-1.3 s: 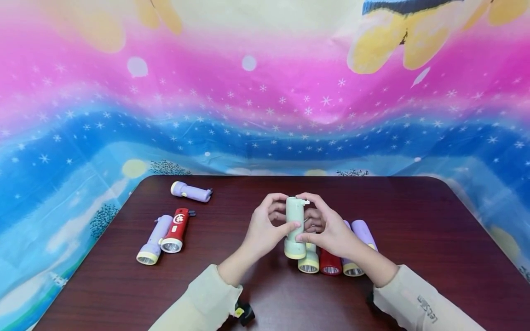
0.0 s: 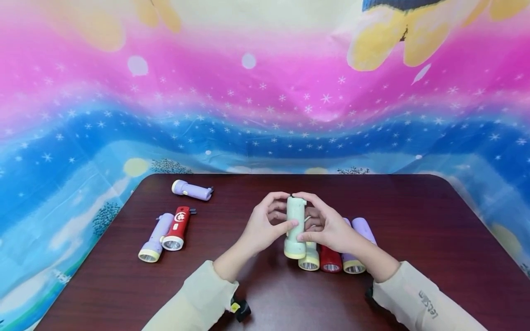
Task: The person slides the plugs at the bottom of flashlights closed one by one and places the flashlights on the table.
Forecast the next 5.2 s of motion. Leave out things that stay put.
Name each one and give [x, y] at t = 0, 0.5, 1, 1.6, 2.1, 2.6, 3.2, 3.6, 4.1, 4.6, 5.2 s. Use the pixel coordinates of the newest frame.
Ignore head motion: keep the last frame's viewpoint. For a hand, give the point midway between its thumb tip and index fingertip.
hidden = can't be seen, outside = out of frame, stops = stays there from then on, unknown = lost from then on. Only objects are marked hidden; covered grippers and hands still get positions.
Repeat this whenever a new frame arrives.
mint green flashlight: [295, 227] [291, 225] [280, 222] [268, 224] [266, 229] [268, 233] [274, 235] [278, 239] [282, 241] [287, 243] [289, 242]
left hand: [297, 210] [294, 208] [281, 206] [271, 207] [271, 211] [274, 215] [282, 218] [287, 221] [292, 223] [297, 226] [300, 226]
right hand: [299, 217] [308, 213] [325, 223] [334, 231] [331, 235] [328, 240] [326, 246] [325, 248] unknown

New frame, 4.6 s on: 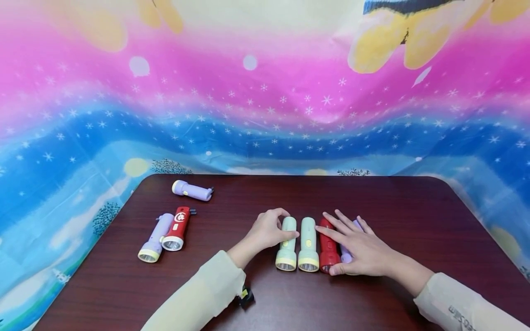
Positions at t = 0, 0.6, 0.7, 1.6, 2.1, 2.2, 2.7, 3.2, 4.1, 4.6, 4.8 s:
left hand: [297, 227] [300, 227] [300, 227] [275, 217] [252, 214] [246, 212] [219, 198] [200, 189] [195, 192] stops

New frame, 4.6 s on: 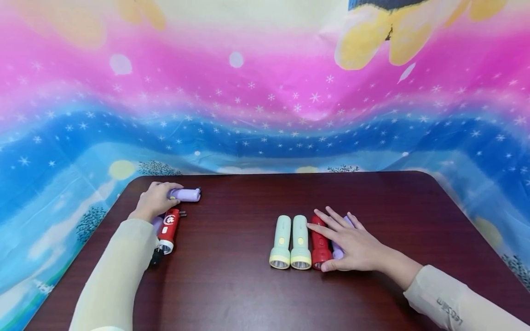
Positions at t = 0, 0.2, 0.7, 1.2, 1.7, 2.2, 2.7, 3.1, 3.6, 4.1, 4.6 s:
lavender flashlight: [181, 194] [181, 195] [181, 198] [181, 198] [181, 198] [181, 195] [182, 189] [187, 186] [196, 189] [207, 196] [219, 199]
left hand: [182, 194] [182, 194] [183, 196] [183, 198] [182, 199] [182, 197] [184, 192] [190, 188] [200, 191] [210, 199] [223, 202]

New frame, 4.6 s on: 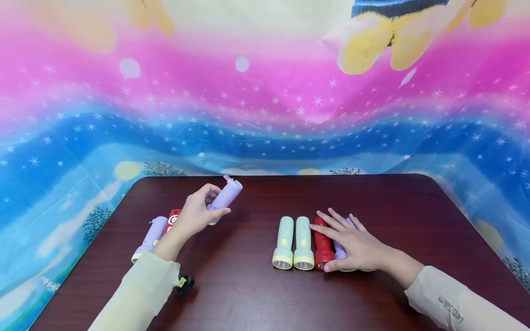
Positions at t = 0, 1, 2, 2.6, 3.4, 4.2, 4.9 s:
lavender flashlight: [224, 200] [258, 209] [275, 214] [283, 217] [286, 217] [287, 223] [289, 222]
left hand: [227, 203] [264, 211] [283, 213] [291, 216] [294, 215] [295, 221] [297, 221]

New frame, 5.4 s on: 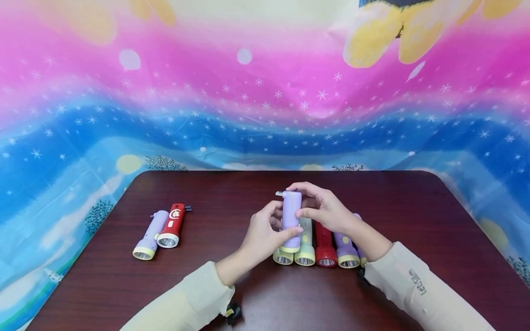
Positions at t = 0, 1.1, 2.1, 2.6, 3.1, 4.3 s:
lavender flashlight: [291, 222] [290, 220] [290, 218] [290, 216] [287, 214] [259, 209]
left hand: [299, 220] [298, 219] [296, 217] [296, 216] [293, 214] [262, 205]
right hand: [294, 203] [296, 202] [299, 201] [298, 200] [295, 198] [330, 212]

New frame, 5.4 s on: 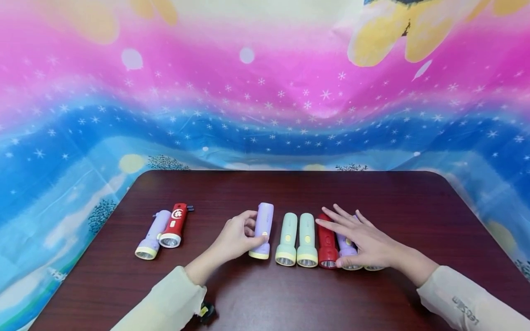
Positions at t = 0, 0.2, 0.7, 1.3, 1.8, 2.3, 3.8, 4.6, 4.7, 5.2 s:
left hand: [266, 228] [267, 228] [270, 229] [271, 232] [269, 231] [268, 232] [215, 212] [174, 210] [175, 211] [178, 212]

